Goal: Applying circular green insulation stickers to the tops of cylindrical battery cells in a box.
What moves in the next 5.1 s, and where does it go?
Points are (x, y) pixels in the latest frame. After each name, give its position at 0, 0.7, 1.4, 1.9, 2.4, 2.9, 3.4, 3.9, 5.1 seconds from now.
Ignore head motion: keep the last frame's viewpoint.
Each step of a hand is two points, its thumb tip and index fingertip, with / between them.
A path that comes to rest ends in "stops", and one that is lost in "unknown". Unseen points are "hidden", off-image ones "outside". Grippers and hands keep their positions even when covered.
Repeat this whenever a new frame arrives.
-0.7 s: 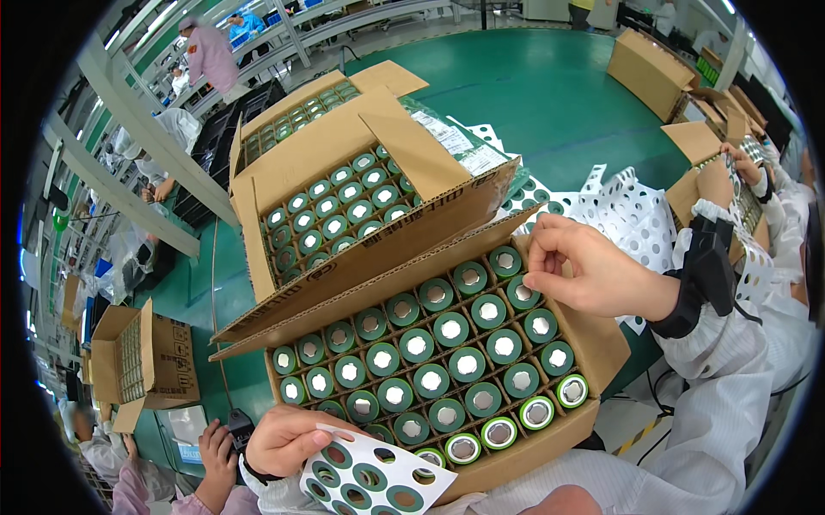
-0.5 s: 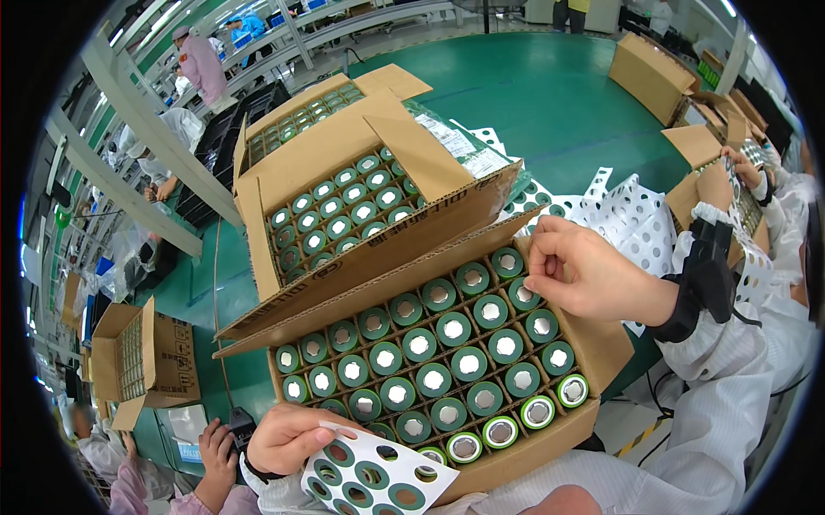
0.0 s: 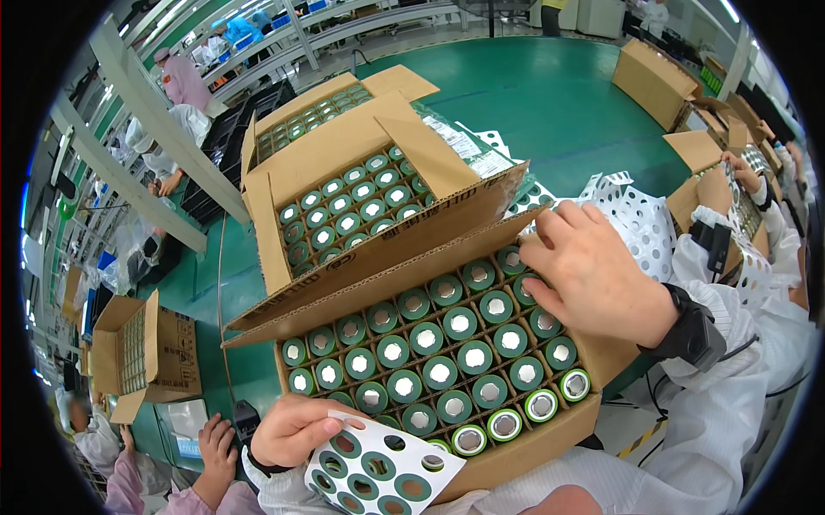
white sheet of green ring stickers: (378, 470) (377, 469) (340, 492) outside outside outside (303, 502) stops
left hand: (334, 422)/(358, 421) (337, 413)/(360, 414) (267, 432)/(303, 434) (238, 471)/(282, 476) (234, 490)/(267, 506) (237, 480)/(272, 494) (248, 461)/(288, 473) (251, 451)/(290, 464) (248, 451)/(290, 464)
right hand: (536, 276)/(539, 260) (564, 312)/(550, 288) (558, 349)/(526, 333) (490, 349)/(469, 343) (486, 344)/(481, 338) (482, 344)/(484, 331) (486, 336)/(499, 328) stops

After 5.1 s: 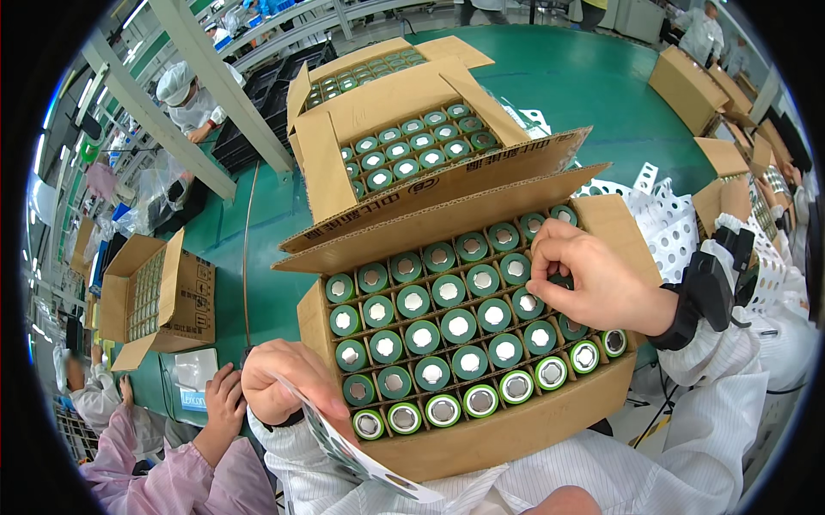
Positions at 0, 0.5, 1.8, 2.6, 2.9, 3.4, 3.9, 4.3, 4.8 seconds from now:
white sheet of green ring stickers: (343, 448) (346, 461) (287, 460) (216, 360) (244, 354) (256, 335) (274, 353) (279, 360) (273, 366)
left hand: (284, 391)/(328, 408) (282, 401)/(327, 416) (183, 417)/(203, 407) (131, 295)/(140, 254) (162, 279)/(181, 254) (172, 265)/(190, 237) (186, 267)/(210, 248) (183, 274)/(207, 251) (176, 281)/(201, 251)
right hand: (538, 286)/(545, 282) (552, 287)/(556, 277) (520, 361)/(483, 345) (391, 330)/(390, 323) (393, 339)/(391, 328) (421, 333)/(408, 328) (416, 372)/(399, 366) (410, 373)/(397, 367) (410, 371)/(391, 366)

